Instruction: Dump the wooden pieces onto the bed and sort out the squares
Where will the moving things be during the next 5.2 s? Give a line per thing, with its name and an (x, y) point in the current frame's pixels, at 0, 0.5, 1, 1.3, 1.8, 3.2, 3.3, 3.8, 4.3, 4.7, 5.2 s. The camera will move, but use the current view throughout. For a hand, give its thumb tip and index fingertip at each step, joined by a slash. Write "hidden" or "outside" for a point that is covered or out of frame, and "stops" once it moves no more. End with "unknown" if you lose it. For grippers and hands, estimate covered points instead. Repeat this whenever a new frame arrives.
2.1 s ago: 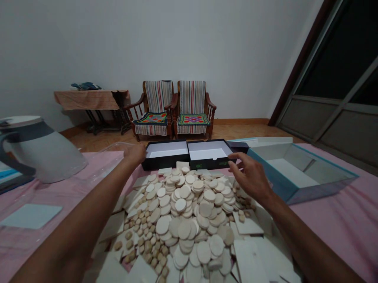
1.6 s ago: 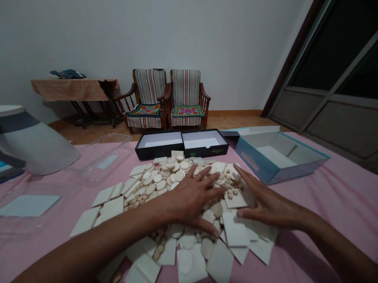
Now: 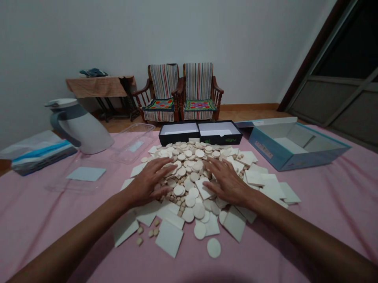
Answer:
pile of wooden squares, discs and beads: (192, 187) (197, 183) (196, 179) (198, 175) (203, 179) (199, 179) (200, 178) (203, 178) (197, 181) (196, 177) (194, 179)
left hand: (171, 189)/(177, 168) (173, 247)/(187, 209) (183, 212)/(193, 185) (191, 194)/(196, 178) (209, 164)/(210, 145) (112, 184)/(120, 179) (120, 186)/(125, 181) (197, 259)/(212, 205) (224, 208)/(236, 188) (214, 181)/(228, 167) (184, 161)/(197, 146)
right hand: (206, 183)/(203, 164) (207, 251)/(187, 213) (203, 210)/(192, 186) (201, 203)/(196, 180) (213, 165)/(214, 152) (172, 182)/(170, 172) (181, 174)/(180, 164) (246, 187)/(245, 155) (249, 208)/(240, 164) (231, 180)/(230, 153) (203, 167)/(195, 148)

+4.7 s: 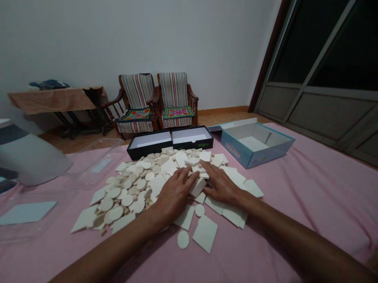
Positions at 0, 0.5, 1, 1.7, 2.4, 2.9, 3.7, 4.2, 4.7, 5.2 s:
pile of wooden squares, discs and beads: (171, 190) (169, 192) (174, 194) (172, 192) (164, 194) (169, 192) (164, 192) (162, 191) (156, 195) (161, 195)
left hand: (187, 192)/(199, 175) (154, 176)/(166, 158) (143, 175)/(152, 158) (195, 229)/(191, 203) (179, 242)/(186, 209) (197, 225)/(197, 219) (212, 275)/(213, 231) (212, 221)/(215, 208) (175, 186)/(175, 173) (125, 170)/(122, 183)
right hand: (204, 188)/(200, 161) (175, 179)/(165, 160) (206, 156)/(212, 148) (196, 164)/(197, 162) (167, 153)/(170, 151) (233, 189)/(227, 162) (222, 191)/(212, 172) (209, 175)/(209, 167) (166, 162)/(170, 147) (212, 177)/(214, 183)

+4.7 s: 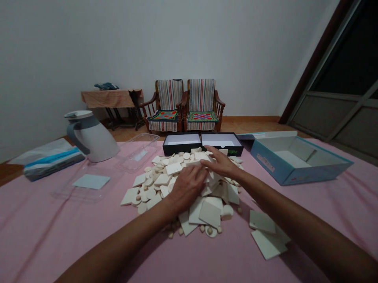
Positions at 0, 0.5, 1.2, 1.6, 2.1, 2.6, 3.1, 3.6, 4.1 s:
pile of wooden squares, discs and beads: (190, 189) (192, 191) (192, 193) (193, 193) (194, 195) (195, 194) (197, 196) (198, 199) (198, 193)
left hand: (208, 184)/(208, 172) (163, 161)/(159, 172) (180, 158)/(173, 168) (183, 157)/(180, 167) (198, 159)/(195, 160) (221, 154)/(218, 150) (193, 149)/(192, 151) (190, 167)/(186, 152) (191, 161)/(192, 155)
right hand: (202, 161)/(204, 148) (243, 184)/(245, 191) (229, 181)/(222, 182) (221, 175)/(213, 178) (209, 167)/(203, 169) (217, 149)/(208, 151) (230, 151)/(225, 153) (219, 157)/(227, 155) (223, 166)/(218, 162)

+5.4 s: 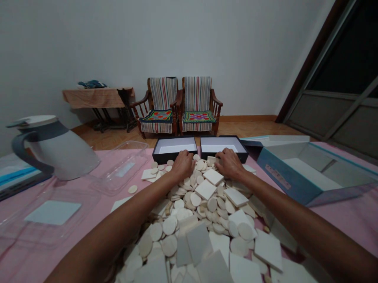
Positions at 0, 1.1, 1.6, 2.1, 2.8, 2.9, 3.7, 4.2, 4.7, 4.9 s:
pile of wooden squares, discs and beads: (200, 222) (205, 224) (202, 229) (201, 229) (204, 228) (205, 229) (204, 244) (201, 245) (200, 241) (201, 239)
left hand: (195, 162)/(193, 160) (210, 184)/(220, 182) (172, 218)/(180, 186) (191, 216)/(196, 176) unknown
right hand: (217, 163)/(217, 159) (233, 175)/(230, 176) (233, 226)/(210, 174) (217, 222)/(198, 175) (217, 180)/(214, 166) (227, 179)/(222, 164) (225, 206)/(218, 199) (214, 212)/(200, 194) (207, 215)/(197, 196) (208, 217)/(198, 197)

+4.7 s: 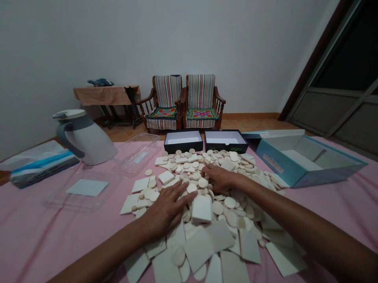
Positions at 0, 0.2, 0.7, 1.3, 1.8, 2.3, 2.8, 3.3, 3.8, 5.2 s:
pile of wooden squares, discs and beads: (206, 208) (206, 207) (206, 208) (209, 210) (208, 207) (206, 206) (207, 204) (205, 204) (205, 200) (204, 200)
left hand: (178, 210)/(195, 196) (178, 193)/(189, 182) (174, 196)/(183, 182) (163, 223)/(174, 199) (171, 249)/(183, 220) (167, 189)/(169, 181) (157, 258)/(166, 210) (168, 232)/(170, 194) (180, 198)/(177, 176) unknown
right hand: (211, 191)/(202, 178) (211, 193)/(203, 179) (216, 175)/(212, 172) (245, 156)/(237, 154) (195, 250)/(180, 210) (197, 183)/(199, 169) (197, 223)/(196, 173) (200, 218)/(191, 171) (188, 198)/(189, 167) (176, 149)/(180, 146)

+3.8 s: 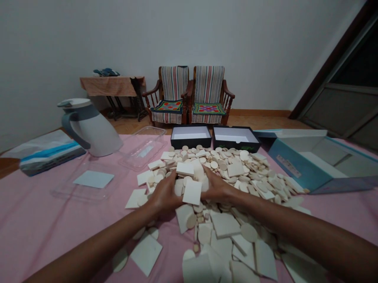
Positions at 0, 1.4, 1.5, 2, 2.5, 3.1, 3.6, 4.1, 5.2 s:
pile of wooden squares, discs and beads: (214, 200) (215, 202) (215, 202) (214, 201) (214, 200) (216, 200) (221, 202) (222, 204) (220, 192)
right hand: (196, 198)/(197, 164) (186, 146)/(189, 142) (190, 147)/(191, 142) (218, 194)/(218, 183) unknown

